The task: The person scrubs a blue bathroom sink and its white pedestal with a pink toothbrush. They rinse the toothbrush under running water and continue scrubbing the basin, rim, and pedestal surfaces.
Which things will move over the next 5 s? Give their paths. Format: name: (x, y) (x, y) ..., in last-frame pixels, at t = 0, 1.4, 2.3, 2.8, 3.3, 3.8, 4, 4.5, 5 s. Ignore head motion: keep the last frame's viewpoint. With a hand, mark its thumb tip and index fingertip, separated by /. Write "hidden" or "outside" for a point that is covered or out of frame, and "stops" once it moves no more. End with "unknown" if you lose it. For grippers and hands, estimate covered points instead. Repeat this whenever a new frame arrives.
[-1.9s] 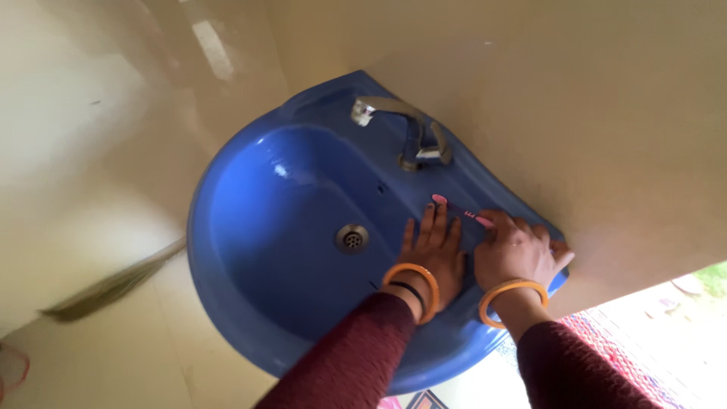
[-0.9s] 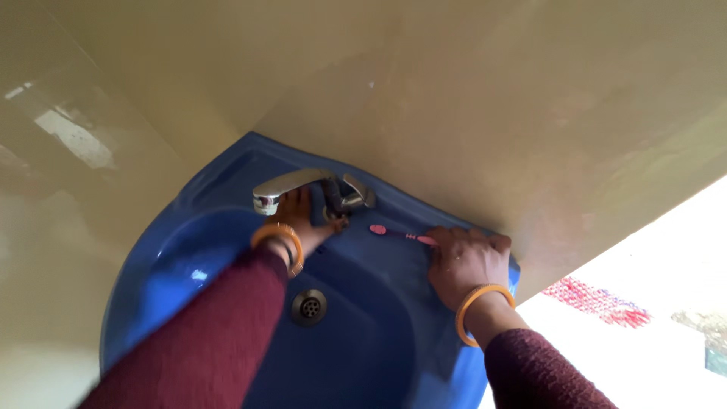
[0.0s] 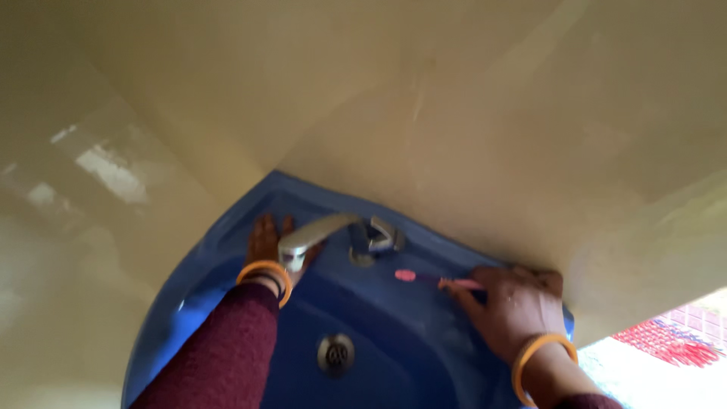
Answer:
left hand: (320, 247)/(289, 218) (287, 227)/(278, 200) (307, 231)/(272, 195) (355, 258)/(346, 238) (368, 257)/(370, 233) (369, 253)/(373, 223) (340, 226)/(357, 210) (346, 240)/(360, 227) (348, 237)/(342, 236)

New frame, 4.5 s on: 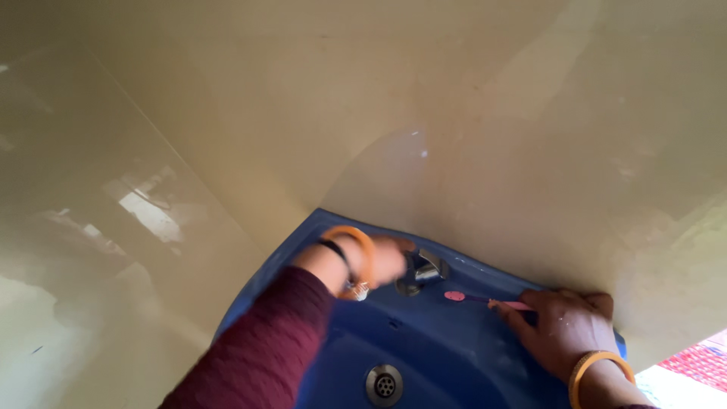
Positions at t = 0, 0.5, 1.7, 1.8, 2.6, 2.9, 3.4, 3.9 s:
pink toothbrush: (503, 303) (502, 304) (501, 305) (501, 304) (502, 301) (445, 284) (445, 292) (444, 293)
left hand: (400, 271)/(409, 259) (399, 269)/(391, 268) (400, 260)/(393, 251) (404, 258)/(395, 253) (378, 270)/(376, 269) (382, 242)/(381, 252) (382, 250)/(386, 249) (382, 265)/(384, 265)
right hand: (500, 307)/(525, 313) (500, 308)/(523, 313) (498, 310)/(521, 313) (498, 309)/(521, 312) (508, 304)/(515, 306) (453, 290)/(447, 275) (463, 298)/(439, 287) (464, 311)/(437, 292)

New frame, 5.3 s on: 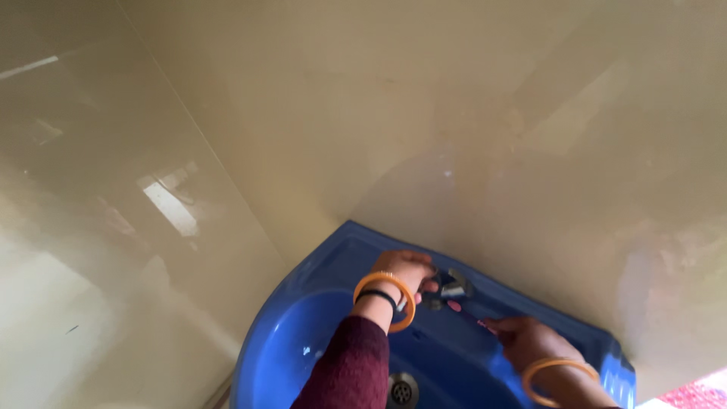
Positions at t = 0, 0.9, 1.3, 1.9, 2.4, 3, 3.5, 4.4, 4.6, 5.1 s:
pink toothbrush: (491, 327) (500, 345) (523, 335) (536, 332) (492, 320) (530, 400) (521, 391) (391, 379) (452, 393) outside
left hand: (432, 270)/(430, 261) (431, 270)/(431, 261) (431, 264)/(431, 257) (429, 270)/(429, 265) (430, 268)/(429, 262) (431, 266)/(430, 261) (430, 268)/(431, 262) (376, 362)/(383, 354) (434, 376)/(445, 372) (451, 378)/(472, 388)
right hand: (502, 343)/(482, 329) (519, 348)/(503, 340) (528, 336)/(517, 333) (539, 333)/(530, 329) (503, 325)/(492, 319) (547, 408)/(534, 391) (530, 391)/(529, 380) (471, 402)/(473, 323) (465, 396)/(471, 321) (461, 387)/(475, 324)

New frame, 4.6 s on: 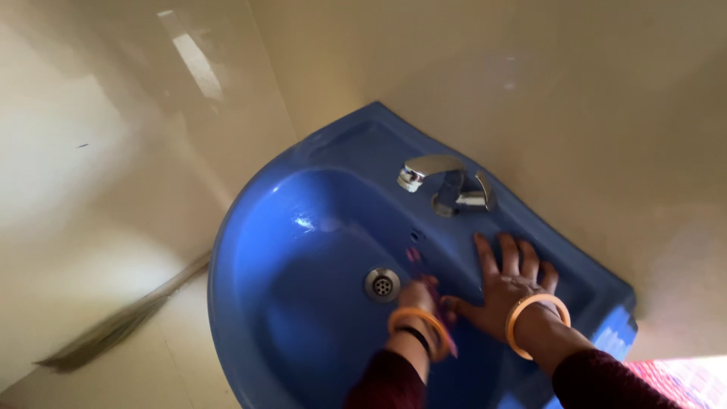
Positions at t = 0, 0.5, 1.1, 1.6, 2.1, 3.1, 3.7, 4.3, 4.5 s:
pink toothbrush: (434, 301) (451, 322) (436, 303) (424, 295) (413, 296) (380, 241) (422, 267) (405, 275) (377, 240)
left hand: (421, 281)/(433, 281) (438, 287)/(456, 302) (425, 273)/(438, 283) (414, 270)/(425, 273) (392, 259)/(417, 276) (377, 224)/(384, 227) (424, 252)/(421, 250) (407, 259)/(407, 260) (378, 225)/(383, 236)
right hand: (449, 303)/(482, 237) (449, 294)/(484, 242) (455, 283)/(482, 238) (445, 252)/(457, 220) (443, 245)/(458, 214) stops

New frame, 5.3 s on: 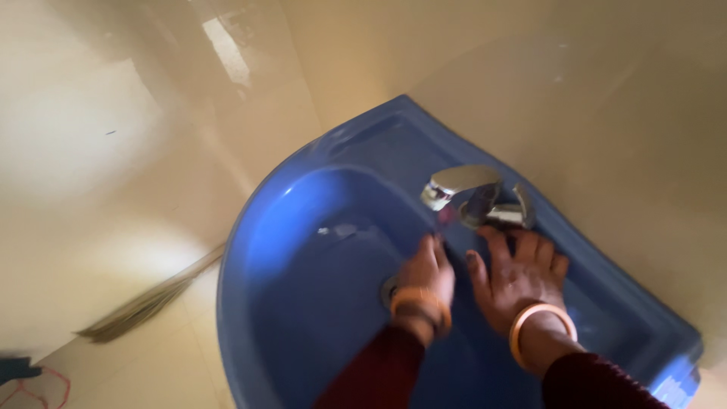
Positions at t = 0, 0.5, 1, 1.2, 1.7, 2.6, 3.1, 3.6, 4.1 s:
pink toothbrush: (434, 257) (449, 276) (474, 252) (506, 293) (509, 315) outside outside outside (421, 357)
left hand: (439, 240)/(437, 242) (456, 271)/(456, 270) (460, 236)/(466, 238) (442, 278)/(446, 296) (406, 319)/(402, 312) (317, 339)/(316, 337) (312, 324)/(318, 319) (263, 313)/(278, 306) (258, 306)/(275, 291)
right hand: (473, 259)/(488, 229) (484, 267)/(486, 230) (496, 285)/(485, 251) (527, 291)/(506, 283) (507, 317)/(517, 309) outside outside outside (421, 375)/(420, 363)

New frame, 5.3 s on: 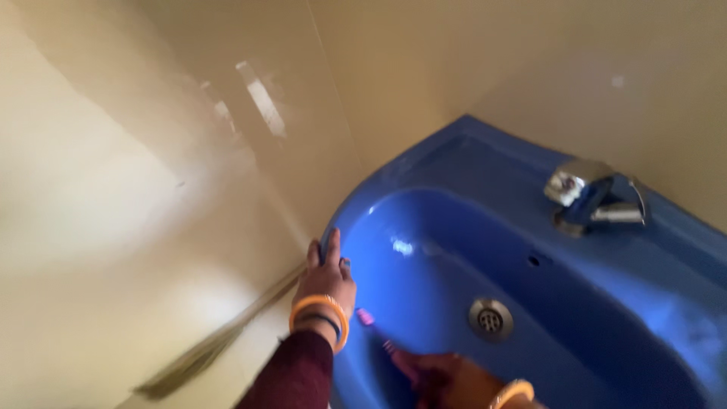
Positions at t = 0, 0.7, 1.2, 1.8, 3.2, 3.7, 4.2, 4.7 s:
pink toothbrush: (400, 358) (432, 300) (448, 286) (449, 284) (410, 373) (413, 376) (445, 402) (488, 361)
left hand: (341, 263)/(332, 229) (337, 261)/(329, 231) (339, 257)/(329, 230) (338, 257)/(328, 232) (337, 256)/(328, 230) (339, 254)/(330, 230) (338, 254)/(329, 229) (349, 301)/(337, 250)
right hand: (417, 377)/(400, 348) (438, 333)/(430, 309) (446, 322)/(443, 301) (451, 303)/(448, 262) (425, 381)/(408, 388) (433, 378)/(400, 350) (463, 400)/(422, 382) (495, 386)/(464, 358)

